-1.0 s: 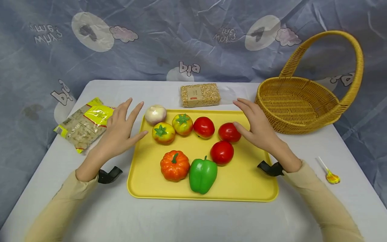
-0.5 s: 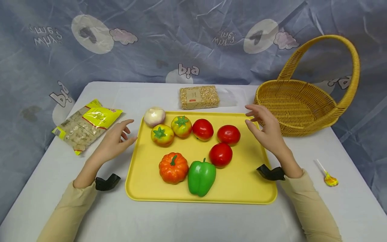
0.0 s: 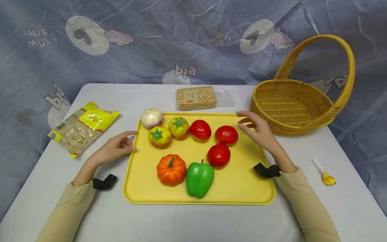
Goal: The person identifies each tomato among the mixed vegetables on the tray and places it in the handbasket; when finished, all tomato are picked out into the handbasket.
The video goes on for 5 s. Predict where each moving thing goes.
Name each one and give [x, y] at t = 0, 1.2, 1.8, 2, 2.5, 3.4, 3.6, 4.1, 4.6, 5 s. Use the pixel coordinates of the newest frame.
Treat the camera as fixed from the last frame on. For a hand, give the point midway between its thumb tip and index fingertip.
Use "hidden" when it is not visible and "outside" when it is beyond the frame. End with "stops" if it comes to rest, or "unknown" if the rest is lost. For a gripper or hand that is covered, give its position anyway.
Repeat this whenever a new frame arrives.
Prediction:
red tomato: [226, 135] [226, 134] [237, 124] [245, 115] [263, 95] [273, 102] [277, 101] [280, 103] [285, 110] [285, 110]
right hand: [242, 120] [230, 137] [241, 127] [250, 118] [268, 96] [279, 102] [283, 101] [287, 98] [284, 96] [277, 104]

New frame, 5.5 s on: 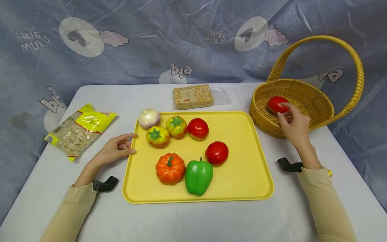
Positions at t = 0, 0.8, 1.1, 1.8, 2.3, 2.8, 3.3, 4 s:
red tomato: [216, 153] [216, 153] [216, 153] [216, 153] [216, 153] [217, 154] [229, 143] [271, 115]
right hand: [285, 109] [286, 113] [267, 119] [233, 139] [222, 152] [219, 156] [231, 145] [274, 116]

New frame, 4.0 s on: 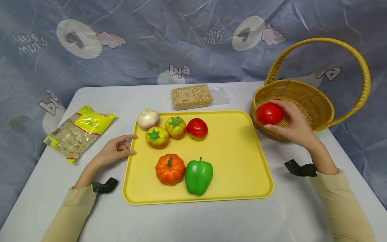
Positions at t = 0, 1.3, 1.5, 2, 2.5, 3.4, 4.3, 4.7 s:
red tomato: [269, 114] [281, 109] [284, 107] [287, 108] [289, 111] stops
right hand: [272, 115] [285, 108] [288, 106] [292, 105] [296, 103] [274, 103] [232, 109] [218, 113]

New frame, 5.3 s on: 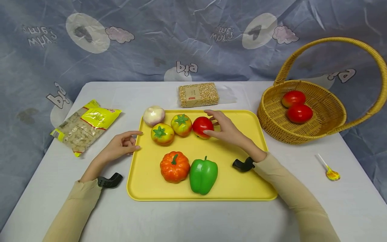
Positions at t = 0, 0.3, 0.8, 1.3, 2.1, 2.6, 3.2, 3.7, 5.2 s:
red tomato: [203, 127] [203, 127] [207, 126] [228, 119] [265, 108] [279, 105] [281, 106] [281, 103] [279, 102]
right hand: [209, 122] [205, 124] [209, 126] [231, 119] [269, 108] [283, 103] [283, 105] [285, 102] [276, 98]

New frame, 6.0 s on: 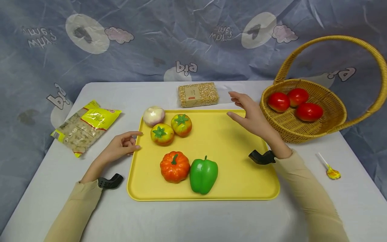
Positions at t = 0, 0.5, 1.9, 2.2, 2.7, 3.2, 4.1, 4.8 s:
yellow-green tomato: [181, 125] [181, 125] [181, 125] [181, 125] [187, 125] [202, 121] [241, 112] [267, 108]
right hand: [233, 103] [211, 109] [183, 125] [183, 126] [188, 126] [204, 122] [243, 115] [272, 109]

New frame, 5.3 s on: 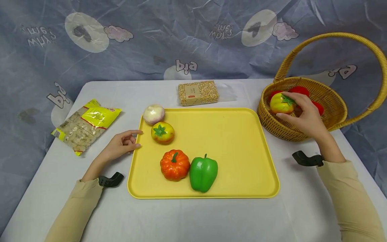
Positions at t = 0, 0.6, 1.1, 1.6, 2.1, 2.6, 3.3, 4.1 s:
right hand: [285, 105] [279, 108] [278, 105] [279, 105] [284, 104] [282, 99] [244, 103] [203, 111]

